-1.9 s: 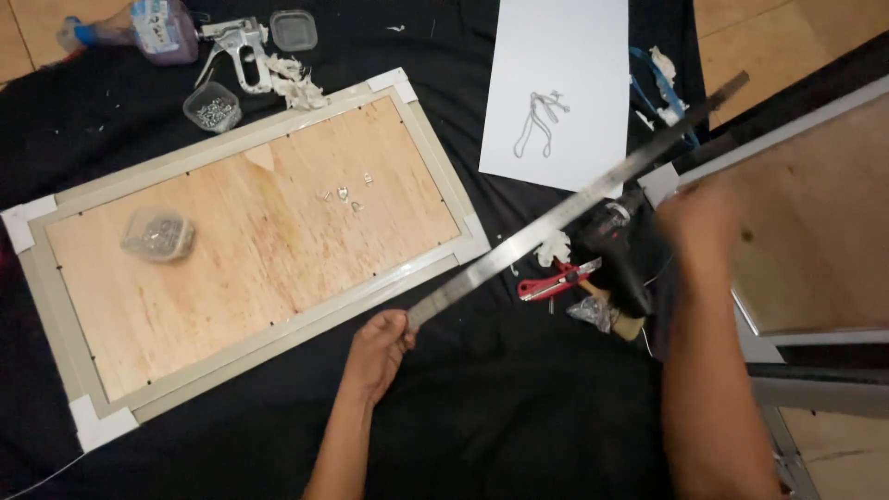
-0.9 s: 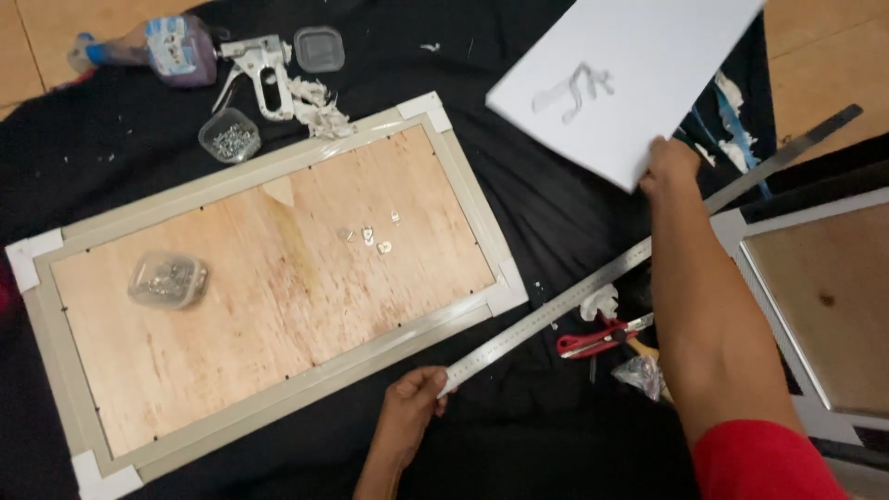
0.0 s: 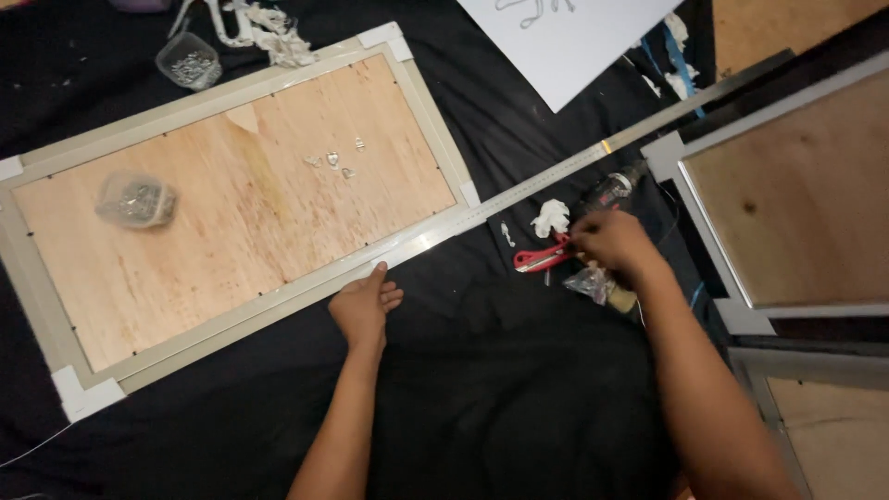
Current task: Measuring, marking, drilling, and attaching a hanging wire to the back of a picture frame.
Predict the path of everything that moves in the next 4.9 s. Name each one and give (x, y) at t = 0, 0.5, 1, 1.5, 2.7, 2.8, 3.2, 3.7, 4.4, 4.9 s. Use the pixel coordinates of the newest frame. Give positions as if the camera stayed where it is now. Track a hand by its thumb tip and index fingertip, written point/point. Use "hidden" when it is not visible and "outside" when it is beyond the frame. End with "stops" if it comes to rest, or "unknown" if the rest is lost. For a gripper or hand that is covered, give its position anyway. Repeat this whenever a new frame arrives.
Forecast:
long steel ruler: (576, 162) (577, 162) (578, 161) (578, 160) (580, 162) (576, 164) (573, 162) (574, 164) (579, 160) (556, 170)
red utility knife: (545, 257) (540, 258) (524, 172) (548, 165) (521, 185) (506, 201) (535, 184) (524, 179) (527, 156) (443, 208)
left hand: (383, 264)/(383, 279) (441, 283)/(414, 253) (451, 290)/(414, 254) (464, 294)/(432, 253) (466, 295)/(439, 254) stops
right hand: (573, 242)/(573, 243) (564, 255)/(555, 239) (506, 206)/(523, 206) (517, 194)/(527, 191) (495, 225)/(522, 218) (488, 240)/(518, 227) (528, 217)/(546, 210) (490, 207)/(510, 214) (510, 177)/(513, 188) (409, 248)/(414, 236)

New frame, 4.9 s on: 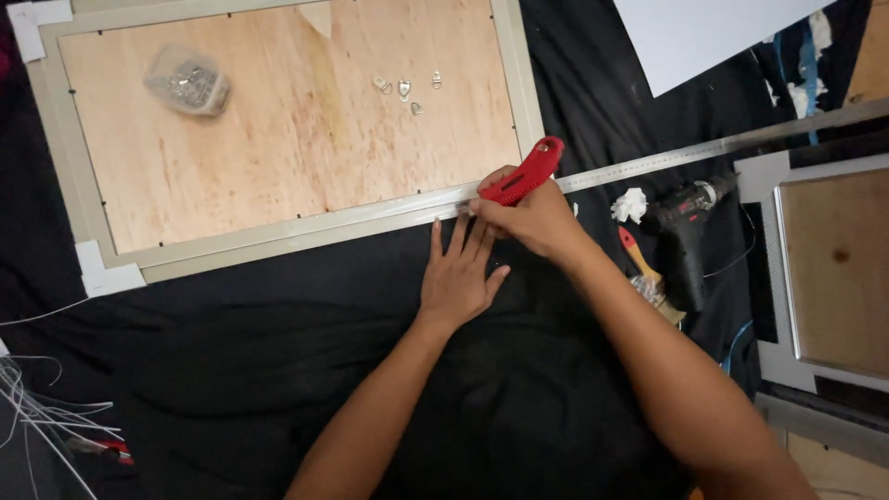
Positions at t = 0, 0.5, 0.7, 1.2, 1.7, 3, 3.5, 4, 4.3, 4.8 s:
long steel ruler: (653, 162) (651, 164) (650, 164) (649, 166) (652, 165) (656, 166) (685, 163) (696, 169) stops
red utility knife: (524, 175) (504, 174) (502, 172) (478, 185) (479, 188) (557, 154) (542, 254) (549, 271) stops
left hand: (509, 270)/(495, 224) (510, 268)/(495, 224) (510, 267)/(495, 225) (512, 266)/(496, 229) (512, 266)/(497, 228) (512, 269)/(502, 226) (503, 268)/(494, 233) (438, 173)/(425, 154) (401, 136)/(374, 103) (401, 137)/(377, 99)
right hand: (474, 209)/(480, 197) (466, 203)/(472, 188) (462, 204)/(471, 189) (458, 209)/(467, 204) (459, 212)/(462, 200) (512, 186)/(512, 180) (564, 277)/(571, 268) (555, 234)/(556, 220) (593, 203)/(579, 192) (660, 221)/(653, 216)

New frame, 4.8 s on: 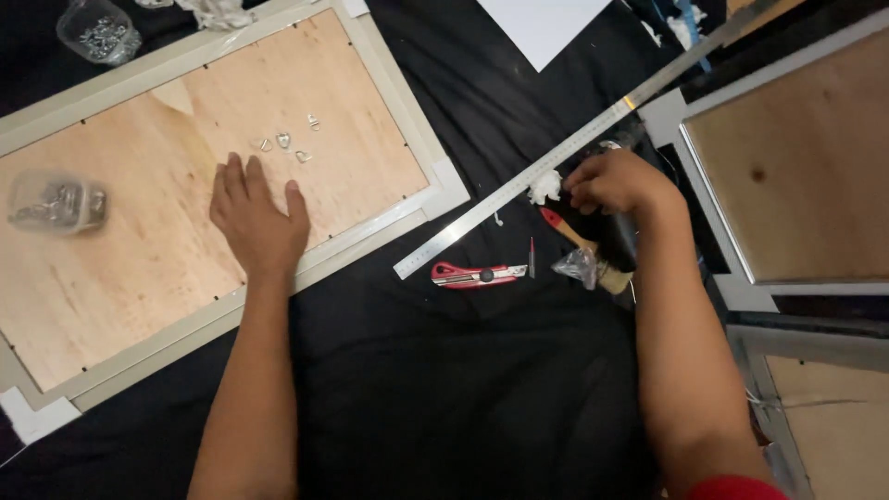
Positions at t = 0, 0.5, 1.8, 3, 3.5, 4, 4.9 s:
black cordless drill: (618, 156) (605, 174) (499, 126) (501, 121) stops
small metal D-ring hanger: (314, 122) (314, 122) (314, 122) (313, 125) (338, 247) (372, 250) (375, 244)
left hand: (295, 189)/(255, 161) (251, 239)/(222, 206) (257, 145)/(245, 121) (313, 128)/(307, 122) (337, 247)/(335, 243) (364, 246)/(362, 246) (378, 248)/(373, 247)
right hand: (571, 194)/(567, 190) (598, 210)/(621, 188) (453, 170)/(470, 157) (459, 148)/(463, 143) stops

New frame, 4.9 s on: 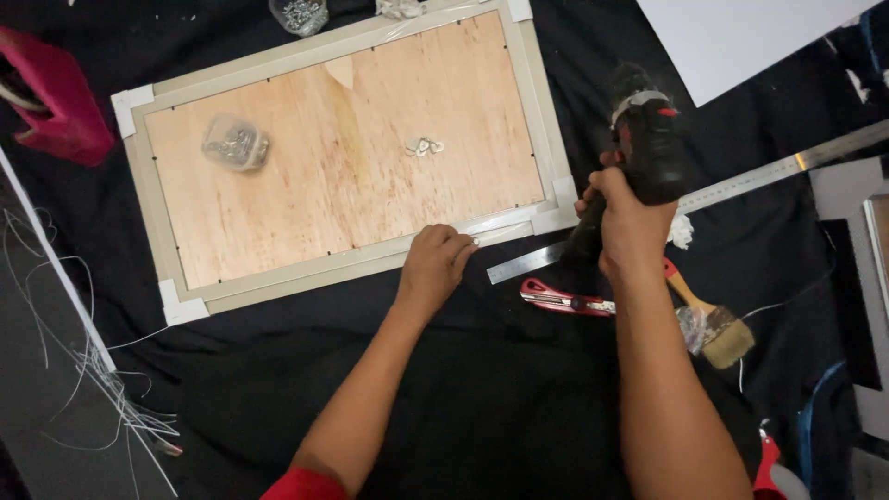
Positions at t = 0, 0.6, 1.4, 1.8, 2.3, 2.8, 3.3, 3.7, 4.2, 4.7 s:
black cordless drill: (646, 146) (583, 158) (546, 164) (560, 158) (568, 157) (568, 157) (571, 160) (613, 148) (625, 157) (605, 156)
small clear lidded tub of hangers: (236, 143) (234, 144) (238, 180) (328, 166) (336, 160) stops
left hand: (476, 245)/(472, 243) (269, 168)/(195, 129) (266, 200)/(205, 165) (347, 187)/(309, 141) (280, 19)/(283, 4) (289, 12)/(278, 8) (295, 7)/(295, 13) (430, 238)/(435, 239) (467, 282)/(480, 239) (474, 285)/(483, 237)
right hand: (592, 174)/(601, 161) (555, 201)/(574, 191) (535, 208)/(566, 172) (544, 206)/(565, 177) (552, 204)/(564, 188) (549, 205)/(558, 199) (546, 200)/(560, 202) (568, 175)/(579, 176) (587, 195)/(589, 177) (571, 195)/(574, 183)

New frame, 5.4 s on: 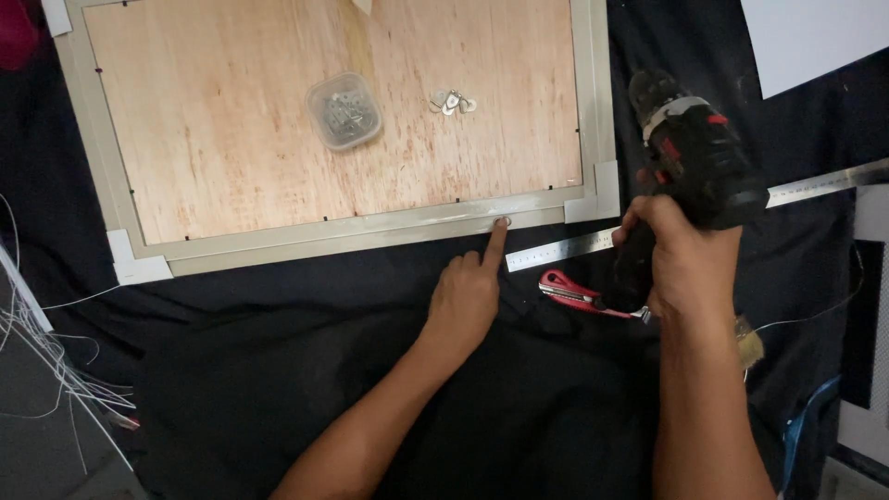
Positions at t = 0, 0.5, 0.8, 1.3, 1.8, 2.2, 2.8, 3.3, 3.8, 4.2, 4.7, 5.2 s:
black cordless drill: (692, 160) (622, 235) (578, 256) (574, 256) (590, 253) (641, 292) (607, 259) (594, 251) (587, 238) (542, 232) (530, 230) (535, 228)
left hand: (480, 274)/(502, 225) (452, 204)/(461, 208) (431, 184)/(443, 189) (437, 183)/(451, 189) (458, 201)/(471, 199) (530, 236)/(537, 236) (518, 247)/(522, 223) (513, 245)/(517, 222) (514, 243)/(517, 224) (508, 238)/(570, 241) (506, 232)/(573, 223) (506, 233)/(568, 224)
right hand: (637, 202)/(642, 187) (594, 288)/(590, 274) (555, 308)/(551, 288) (550, 309)/(545, 264) (579, 309)/(571, 291) (642, 353)/(644, 340) (616, 311)/(627, 307) (603, 303)/(612, 295) (602, 291)/(607, 281) (572, 281)/(587, 297) (562, 279)/(572, 284) (562, 276)/(569, 283)

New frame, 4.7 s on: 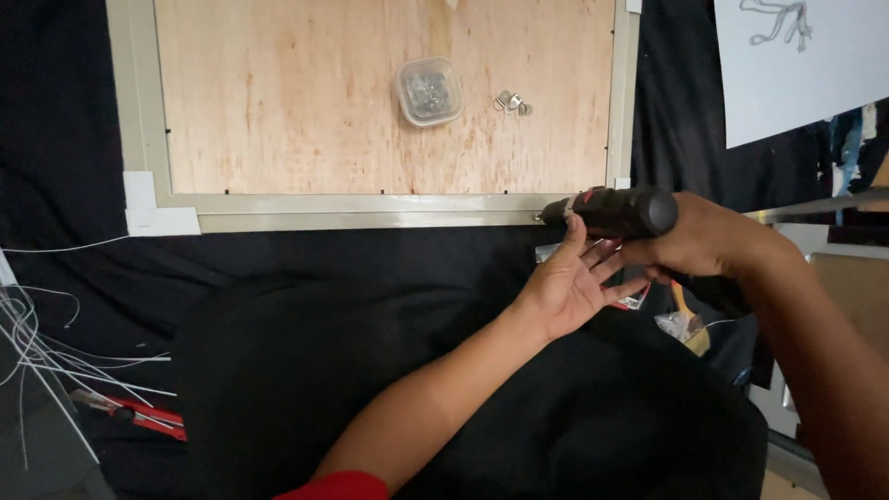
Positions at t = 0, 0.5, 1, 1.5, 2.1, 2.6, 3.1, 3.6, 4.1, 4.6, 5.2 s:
black cordless drill: (618, 214) (615, 214) (651, 206) (678, 274) (666, 265) (675, 276) stops
small clear lidded tub of hangers: (428, 92) (428, 92) (428, 92) (428, 92) (428, 92) (429, 97) (431, 96) (417, 89) (422, 95) (414, 78) outside
bunch of small metal hangers: (513, 103) (513, 103) (513, 103) (513, 103) (513, 103) (508, 104) (503, 101) (548, 111) hidden hidden hidden
left hand: (575, 218)/(616, 219) (573, 219)/(612, 220) (537, 219)/(573, 233) (578, 258)/(577, 257) (512, 213)/(497, 155) (437, 135)/(401, 59) (430, 138)/(403, 65) (421, 122)/(388, 61) (418, 129)/(398, 61) (420, 109)/(384, 43) (394, 51)/(276, 12)
right hand: (627, 260)/(629, 266) (619, 260)/(621, 267) (662, 265)/(673, 265) (685, 318)/(702, 276) (654, 303)/(693, 277) (505, 125)/(515, 90) (505, 112)/(506, 107) (568, 94)/(557, 99) (504, 145)/(510, 140) (433, 63)/(442, 90) outside

